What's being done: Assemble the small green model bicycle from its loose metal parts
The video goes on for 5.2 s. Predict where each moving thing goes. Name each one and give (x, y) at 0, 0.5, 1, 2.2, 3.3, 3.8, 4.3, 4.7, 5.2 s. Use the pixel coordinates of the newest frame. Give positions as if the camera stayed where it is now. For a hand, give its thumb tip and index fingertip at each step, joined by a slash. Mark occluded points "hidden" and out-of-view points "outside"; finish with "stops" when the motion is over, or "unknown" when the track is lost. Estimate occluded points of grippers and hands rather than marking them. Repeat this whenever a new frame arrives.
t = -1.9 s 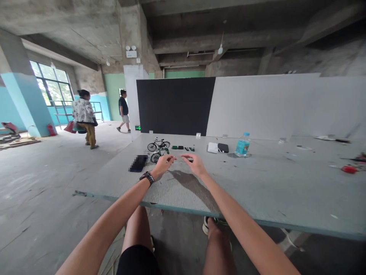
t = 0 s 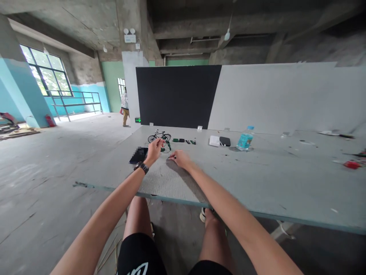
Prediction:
small silver handlebar piece: (165, 141) (168, 145) (168, 148) (168, 147) (168, 147) (168, 147) (169, 149) (170, 148) (173, 151)
small black screwdriver: hidden (175, 151) (175, 151) (176, 151) (176, 151) (176, 150) (197, 152) hidden hidden
left hand: (163, 139)/(165, 143) (168, 141)/(169, 145) (169, 142)/(170, 147) (168, 141)/(169, 146) (169, 140)/(169, 147) (169, 140)/(170, 147) (168, 143)/(171, 146) (169, 143)/(173, 146) (175, 152)/(176, 150)

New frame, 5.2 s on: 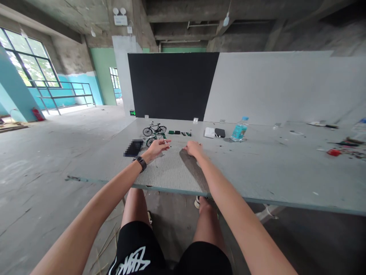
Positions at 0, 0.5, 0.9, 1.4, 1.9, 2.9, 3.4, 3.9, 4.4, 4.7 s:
right hand: (184, 148)/(186, 149) (184, 141)/(181, 142) (177, 136)/(178, 139) (172, 138)/(174, 141) (170, 139)/(172, 140) (171, 139)/(171, 140) (171, 139)/(172, 140) (173, 138)/(173, 138) (173, 137)/(174, 140) (173, 138)/(175, 141)

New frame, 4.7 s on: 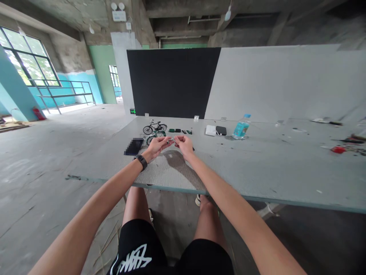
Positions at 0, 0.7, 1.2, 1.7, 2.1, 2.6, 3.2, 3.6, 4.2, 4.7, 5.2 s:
left hand: (169, 137)/(171, 139) (171, 139)/(171, 138) (172, 144)/(172, 147) (173, 142)/(174, 146) (170, 138)/(170, 141) stops
right hand: (173, 136)/(175, 139) (171, 138)/(171, 139) (170, 140)/(173, 141) (175, 135)/(176, 137) (189, 147)/(191, 148) (180, 147)/(179, 147) (180, 148)/(178, 149) stops

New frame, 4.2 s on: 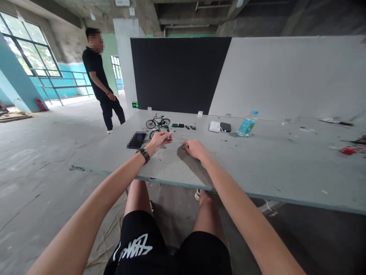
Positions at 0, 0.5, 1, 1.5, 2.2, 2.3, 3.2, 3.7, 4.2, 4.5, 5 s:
right hand: (185, 146)/(182, 147) (185, 146)/(182, 147) (185, 146)/(182, 146) (181, 138)/(177, 138) (180, 138)/(174, 137) (180, 138)/(174, 137) (180, 138)/(174, 138) (179, 138)/(175, 138) (180, 139)/(177, 141) stops

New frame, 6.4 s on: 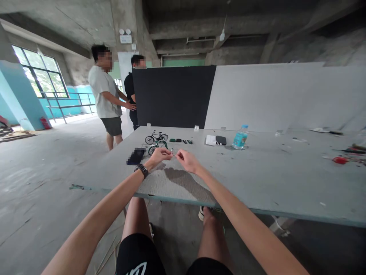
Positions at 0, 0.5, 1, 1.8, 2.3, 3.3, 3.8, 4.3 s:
small silver handlebar piece: (172, 153) (176, 171) (180, 202) (178, 200) (180, 147) (179, 152) (179, 154) (186, 147)
small black screwdriver: (178, 156) (183, 175) (187, 198) (186, 201) (185, 147) (196, 155) (202, 158) (202, 158)
left hand: (174, 156)/(171, 155) (178, 174)/(175, 175) (172, 202)/(181, 206) (177, 202)/(175, 205) (182, 148)/(178, 149) (178, 154)/(178, 153) (178, 153)/(177, 147) (160, 143)/(159, 142)
right hand: (175, 155)/(178, 158) (179, 173)/(182, 177) (179, 199)/(184, 205) (180, 200)/(185, 207) (182, 148)/(183, 152) (196, 155)/(194, 155) (177, 155)/(176, 155) (185, 148)/(184, 147)

